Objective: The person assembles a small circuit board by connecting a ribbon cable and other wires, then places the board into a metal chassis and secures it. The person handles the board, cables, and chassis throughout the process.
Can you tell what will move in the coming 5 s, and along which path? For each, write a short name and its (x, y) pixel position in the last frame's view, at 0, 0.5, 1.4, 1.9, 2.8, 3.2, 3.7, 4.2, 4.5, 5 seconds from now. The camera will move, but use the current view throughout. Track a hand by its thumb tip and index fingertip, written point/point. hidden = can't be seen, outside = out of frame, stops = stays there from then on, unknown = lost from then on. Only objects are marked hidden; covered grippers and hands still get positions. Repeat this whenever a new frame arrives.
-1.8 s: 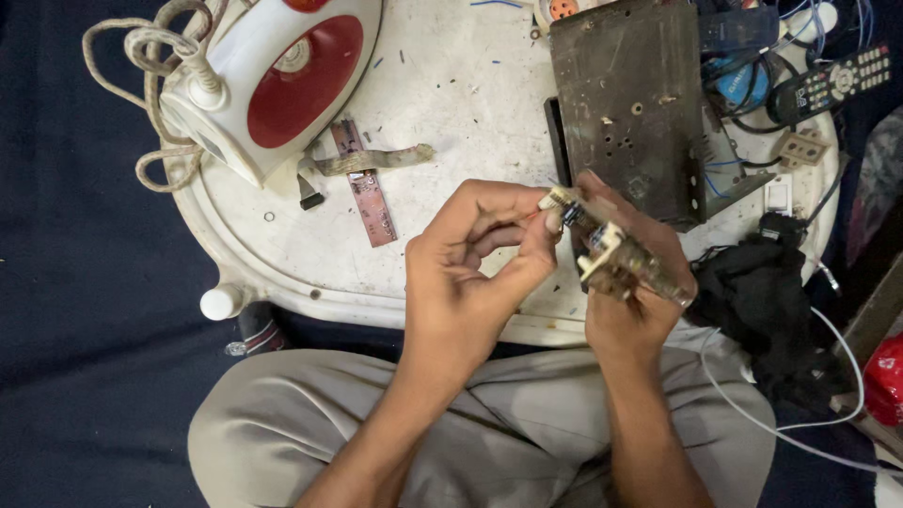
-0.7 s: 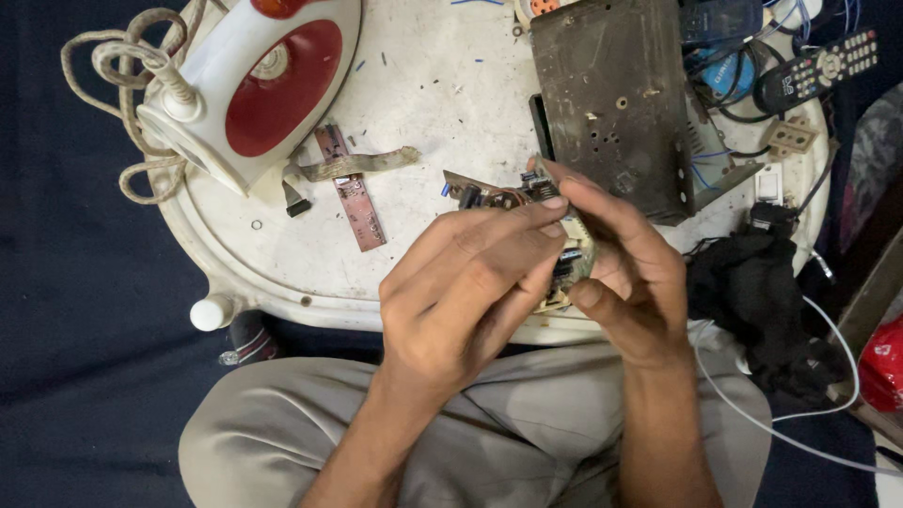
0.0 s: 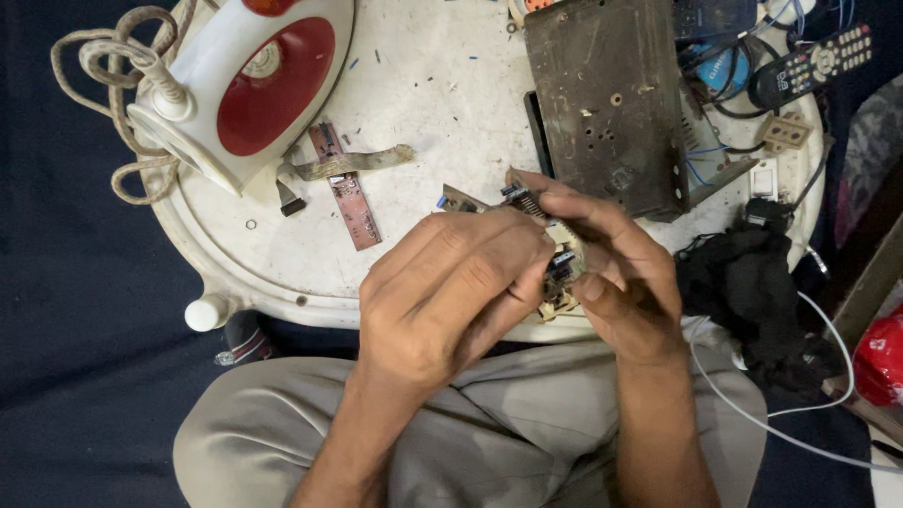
green circuit board: (556, 247) (599, 226) (625, 197) (568, 180) (561, 220) (564, 233) (570, 228) (572, 199) (556, 192) (530, 184)
small brown board with wires and white connector: (466, 200) (498, 228) (476, 247) (414, 228) (398, 234) (418, 234) (419, 240) (403, 234) (414, 229) (419, 224)
left hand: (543, 249)/(533, 230) (518, 243)/(507, 214) (442, 198)/(447, 164) (362, 199)/(363, 163) (360, 183)/(366, 148) (383, 184)/(395, 149) (374, 187)/(395, 153) (307, 176)/(328, 140) (319, 174)/(343, 134) (352, 167)/(378, 122)
right hand: (584, 283)/(550, 198) (669, 253)/(612, 183) (731, 183)/(638, 153) (646, 179)/(572, 132) (579, 271)/(561, 156) (578, 272)/(563, 164) (588, 268)/(581, 158) (629, 215)/(569, 141) (629, 194)/(548, 150) (579, 165)/(520, 159)

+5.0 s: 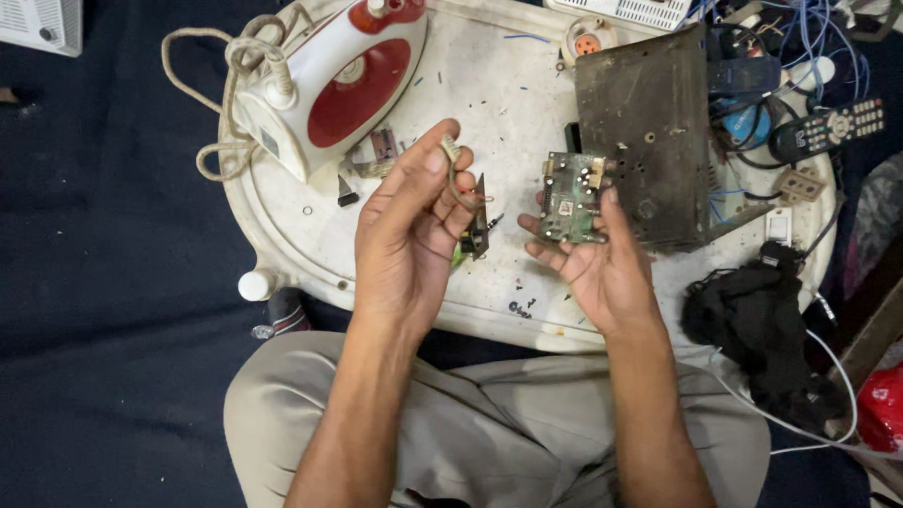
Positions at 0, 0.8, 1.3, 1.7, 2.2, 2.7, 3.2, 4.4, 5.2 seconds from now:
green circuit board: (573, 198) (556, 207) (565, 203) (556, 187) stops
small brown board with wires and white connector: (476, 219) (491, 231) (507, 247) (519, 255) (599, 243) (601, 236) (595, 228) (602, 233) (604, 243)
left hand: (430, 160)/(450, 128) (481, 182)/(500, 151) (516, 210)/(532, 178) (534, 221)/(536, 182) (573, 249)/(584, 209) (572, 240)/(573, 209) (563, 231)/(567, 204) (577, 245)/(588, 215) (577, 251)/(585, 226)
right hand: (615, 188)/(558, 179) (546, 219)/(567, 185) (569, 220)/(583, 181) (591, 239)/(596, 195) (622, 245)/(608, 232) (632, 236)/(611, 224) (624, 229)/(597, 219) (604, 245)/(618, 235) (605, 250)/(624, 239)

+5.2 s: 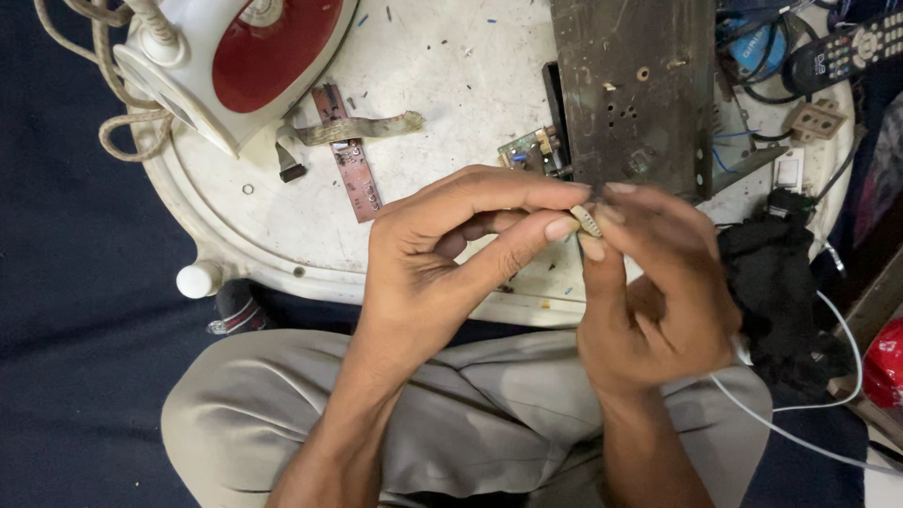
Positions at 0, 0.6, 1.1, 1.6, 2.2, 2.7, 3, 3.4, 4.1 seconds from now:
small brown board with wires and white connector: (584, 220) (588, 206) (592, 197) (584, 184) (585, 185) (583, 188) (579, 187) (575, 184) (576, 179)
left hand: (550, 233)/(559, 202) (549, 226)/(567, 174) (555, 223)/(563, 196) (566, 211)/(553, 186) (562, 221)/(554, 194) (555, 225)/(558, 192) (554, 217)/(554, 189) (553, 213)/(551, 192) (556, 206)/(543, 181)
right hand: (587, 226)/(609, 213) (626, 210)/(603, 206) (620, 193)/(600, 188) (610, 198)/(591, 192) (610, 204)/(594, 186) (610, 200)/(601, 188) (611, 200)/(595, 189) (602, 202)/(590, 194) (607, 191)/(596, 189)

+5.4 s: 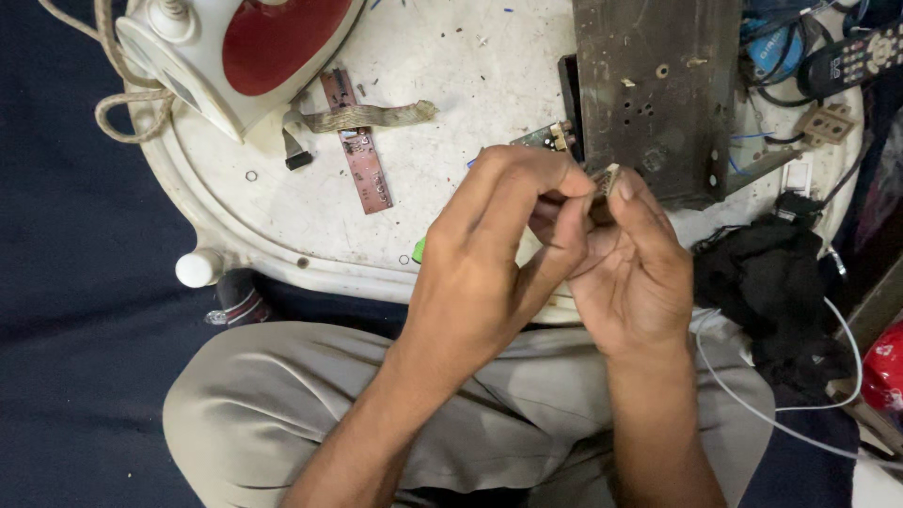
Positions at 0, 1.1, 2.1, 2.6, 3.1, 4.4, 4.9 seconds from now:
small brown board with wires and white connector: (601, 190) (606, 181) (612, 191) (615, 196) (622, 192) (599, 189) (591, 189)
left hand: (587, 209)/(575, 179) (586, 214)/(583, 191) (583, 209)/(584, 181) (585, 211)/(582, 192) (602, 221)/(586, 202) (589, 222)/(572, 198) (593, 221)/(577, 157)
right hand: (626, 190)/(598, 181) (632, 191)/(604, 195) (616, 208)/(634, 194) (614, 214)/(634, 205) (644, 207)/(629, 199) (617, 210)/(609, 202) (642, 189)/(614, 188)

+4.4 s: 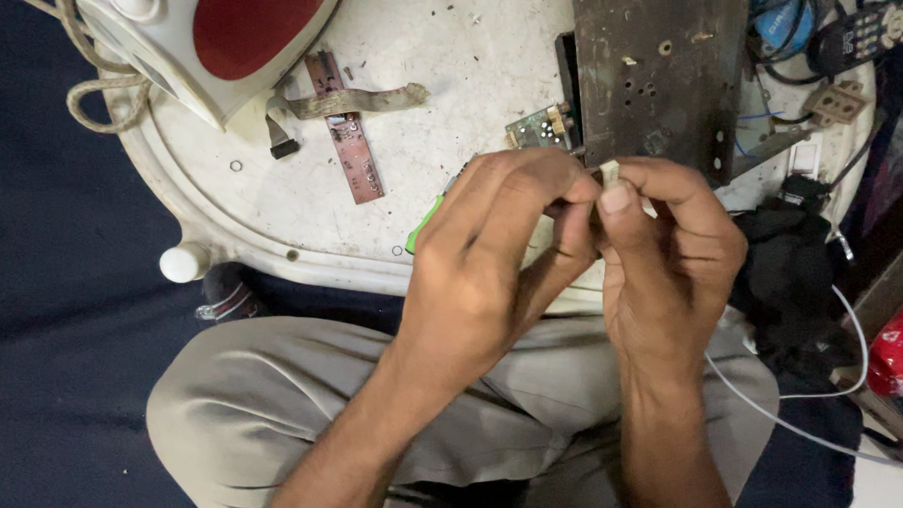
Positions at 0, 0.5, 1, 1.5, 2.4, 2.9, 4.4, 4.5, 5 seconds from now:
green circuit board: (542, 130) (542, 130) (542, 130) (542, 130) (595, 183) (573, 163) (740, 144) (738, 145) (708, 181)
small brown board with wires and white connector: (605, 175) (596, 175) (578, 171) (566, 176) (521, 182) (498, 181) (540, 205) (540, 206) (581, 151)
left hand: (594, 211)/(576, 186) (598, 210)/(583, 140) (561, 185)/(570, 115) (599, 219)/(588, 116) (577, 162)/(561, 110) (555, 154)/(533, 111) (590, 194)/(595, 127) (592, 190)/(589, 132) (580, 176)/(574, 124)
right hand: (623, 196)/(614, 188) (650, 174)/(620, 173) (641, 170)/(626, 158) (637, 166)/(632, 154) (606, 167)/(638, 121) (558, 170)/(578, 139) (665, 186)/(771, 146) (659, 186)/(779, 144) (627, 214)/(763, 115)

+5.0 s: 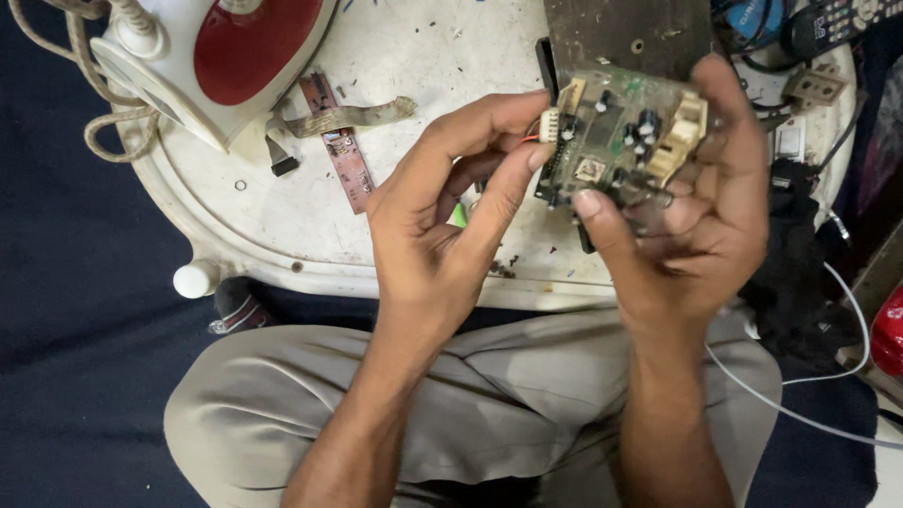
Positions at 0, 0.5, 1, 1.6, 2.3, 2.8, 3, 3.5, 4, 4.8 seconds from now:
green circuit board: (621, 141) (624, 166) (599, 183) (590, 179) (586, 177) (613, 169) (599, 174) (586, 184) (589, 166) (575, 184)
small brown board with wires and white connector: (533, 135) (495, 173) (488, 178) (477, 116) (493, 178) (552, 154) (554, 141) (549, 152) (541, 146) (468, 200)
left hand: (535, 159)/(524, 112) (549, 165)/(544, 129) (547, 167)/(543, 142) (534, 167)/(538, 140) (547, 163)/(546, 135) (563, 173)/(538, 145) (554, 172)/(532, 156) (544, 175)/(532, 156) (549, 167)/(529, 129) (547, 171)/(527, 167)
right hand: (589, 194)/(704, 94) (605, 185)/(669, 129) (574, 193)/(642, 149) (563, 200)/(630, 154) (567, 195)/(632, 149) (593, 188)/(654, 150) (581, 194)/(645, 159) (568, 197)/(623, 164) (582, 182)/(634, 145) (565, 207)/(624, 165)

